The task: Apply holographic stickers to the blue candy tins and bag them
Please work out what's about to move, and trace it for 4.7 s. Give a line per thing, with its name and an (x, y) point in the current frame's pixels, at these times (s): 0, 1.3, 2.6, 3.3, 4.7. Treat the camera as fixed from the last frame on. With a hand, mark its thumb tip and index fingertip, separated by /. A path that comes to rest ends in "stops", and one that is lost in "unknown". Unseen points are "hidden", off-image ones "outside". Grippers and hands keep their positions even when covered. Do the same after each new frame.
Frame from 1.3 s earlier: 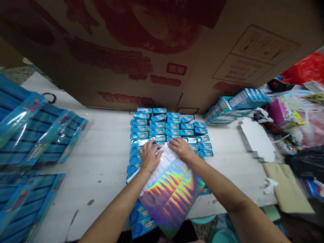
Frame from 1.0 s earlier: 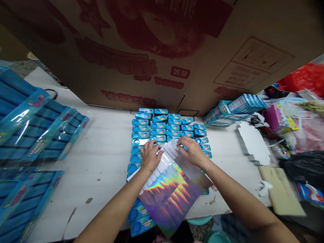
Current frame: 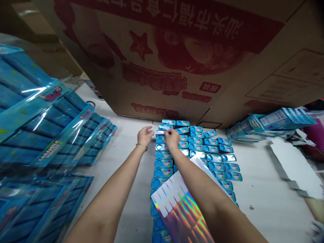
holographic sticker sheet: (188, 206) (192, 209) (194, 210) (195, 209) (194, 219)
left hand: (155, 131)/(152, 127) (191, 165)/(189, 161) (192, 165)/(189, 162) (192, 165)/(189, 162) (167, 226)/(148, 199)
right hand: (165, 130)/(165, 133) (203, 166)/(199, 163) (199, 159)/(197, 159) (210, 157)/(206, 158) (220, 185)/(217, 181)

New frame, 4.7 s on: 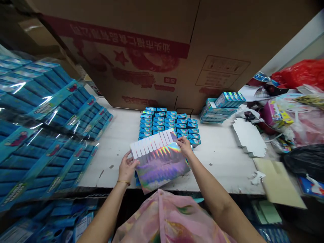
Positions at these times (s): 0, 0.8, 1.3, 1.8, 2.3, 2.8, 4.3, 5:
holographic sticker sheet: (158, 161) (170, 149) (166, 170) (174, 155) (170, 149) (167, 150) stops
holographic sticker strip: hidden hidden hidden hidden hidden (149, 139) (143, 121) hidden
left hand: (139, 159)/(130, 150) (143, 153)/(145, 150) (143, 148)/(145, 149) (153, 143)/(154, 146) (150, 142)/(150, 143) (147, 142)/(148, 143) (137, 122)/(137, 122) (146, 142)/(146, 145)
right hand: (176, 141)/(176, 140) (196, 144)/(194, 139) (171, 153)/(169, 153) (186, 134)/(186, 136) (150, 143)/(147, 141) (151, 137)/(150, 139) (151, 121)/(150, 120) (152, 143)/(151, 143)

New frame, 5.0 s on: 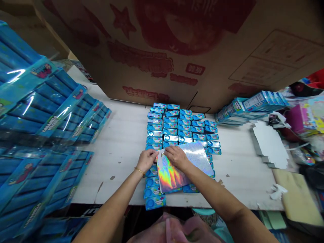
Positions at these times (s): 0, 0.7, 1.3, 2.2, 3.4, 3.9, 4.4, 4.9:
holographic sticker strip: hidden (165, 148) (160, 142) (151, 127) (154, 127) (154, 127) (154, 127) hidden
holographic sticker strip: hidden hidden hidden hidden hidden (168, 153) (165, 142) (150, 136)
left hand: (158, 152)/(157, 156) (156, 156)/(162, 155) (159, 148)/(156, 142) (146, 126)/(146, 128) (159, 148)/(158, 147) (160, 148)/(159, 150) (156, 145)/(158, 143) (146, 135)/(142, 131)
right hand: (166, 155)/(164, 153) (166, 143)/(166, 145) (165, 140)/(164, 142) (156, 126)/(156, 127) (165, 145)/(163, 142) (170, 153)/(167, 151) (172, 142)/(172, 144) (156, 134)/(156, 136)

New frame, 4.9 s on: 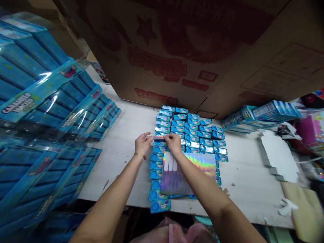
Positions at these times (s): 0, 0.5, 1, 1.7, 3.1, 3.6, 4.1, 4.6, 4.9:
holographic sticker sheet: (189, 173) (189, 173) (190, 176) (189, 178) (190, 180) (190, 180) (191, 181) (191, 184) (191, 185)
holographic sticker strip: hidden hidden hidden (179, 159) (158, 140) (162, 142) stops
holographic sticker strip: hidden hidden hidden hidden hidden hidden hidden (182, 161) (167, 155)
left hand: (155, 137)/(151, 133) (153, 136)/(153, 132) (175, 157)/(175, 155) (173, 158)/(173, 158) (154, 140)/(152, 136) (152, 146)/(153, 143) (174, 162)/(173, 164) (173, 163)/(173, 159) (161, 158)/(160, 153)
right hand: (165, 136)/(165, 138) (166, 135)/(164, 134) (182, 155)/(179, 151) (183, 158)/(180, 154) (163, 141)/(163, 143) (174, 145)/(168, 142) (184, 166)/(179, 163) (189, 160)/(187, 162) (173, 154)/(173, 155)

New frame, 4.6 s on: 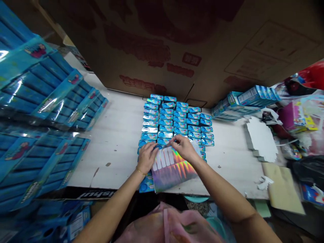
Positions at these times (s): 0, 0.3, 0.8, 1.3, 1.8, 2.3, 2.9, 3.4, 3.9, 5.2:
holographic sticker sheet: (176, 165) (176, 166) (176, 166) (176, 166) (178, 168) (179, 169) (179, 169) (179, 169) (182, 170) (186, 170)
holographic sticker strip: (168, 145) (154, 141) (146, 136) (148, 136) stops
holographic sticker strip: hidden hidden hidden hidden hidden (156, 148) (143, 143) (145, 143) stops
left hand: (158, 148)/(159, 144) (146, 142)/(146, 139) (138, 135)/(136, 131) (139, 139)/(141, 136) (163, 153)/(161, 155) (153, 150)/(157, 145) (136, 143)/(135, 139) (133, 144)/(136, 142) (171, 155)/(169, 156) (137, 154)/(134, 148)
right hand: (172, 143)/(171, 144) (159, 138)/(158, 140) (151, 134)/(150, 136) (158, 137)/(153, 134) (175, 153)/(170, 150) (167, 145)/(165, 147) (149, 142)/(148, 144) (151, 145)/(147, 142) (181, 151)/(177, 147) (150, 151)/(149, 153)

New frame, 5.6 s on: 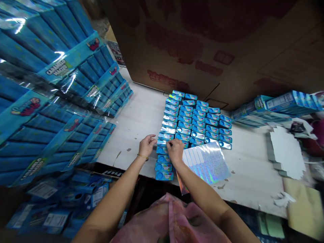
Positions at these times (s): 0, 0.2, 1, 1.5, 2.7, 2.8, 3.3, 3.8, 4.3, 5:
holographic sticker sheet: (204, 167) (204, 167) (205, 170) (214, 177) (207, 169) (207, 169) (207, 169) (207, 169) (205, 166) (204, 164)
holographic sticker strip: hidden hidden hidden (212, 154) (162, 152) (162, 150) (162, 147) (164, 149) (161, 147) (161, 147)
left hand: (156, 140)/(156, 136) (155, 141)/(155, 138) (195, 153)/(194, 154) (191, 158)/(194, 158) (154, 153)/(152, 147) (153, 152)/(150, 147) (156, 149)/(153, 146) (156, 151)/(160, 149) (186, 154)/(184, 147) (203, 151)/(201, 151)
right hand: (168, 142)/(167, 144) (170, 143)/(168, 141) (207, 155)/(202, 150) (218, 165)/(217, 162) (166, 157)/(169, 157) (167, 154)/(168, 155) (169, 149)/(169, 148) (172, 162)/(171, 152) (223, 147)/(214, 143) (218, 153)/(214, 145)

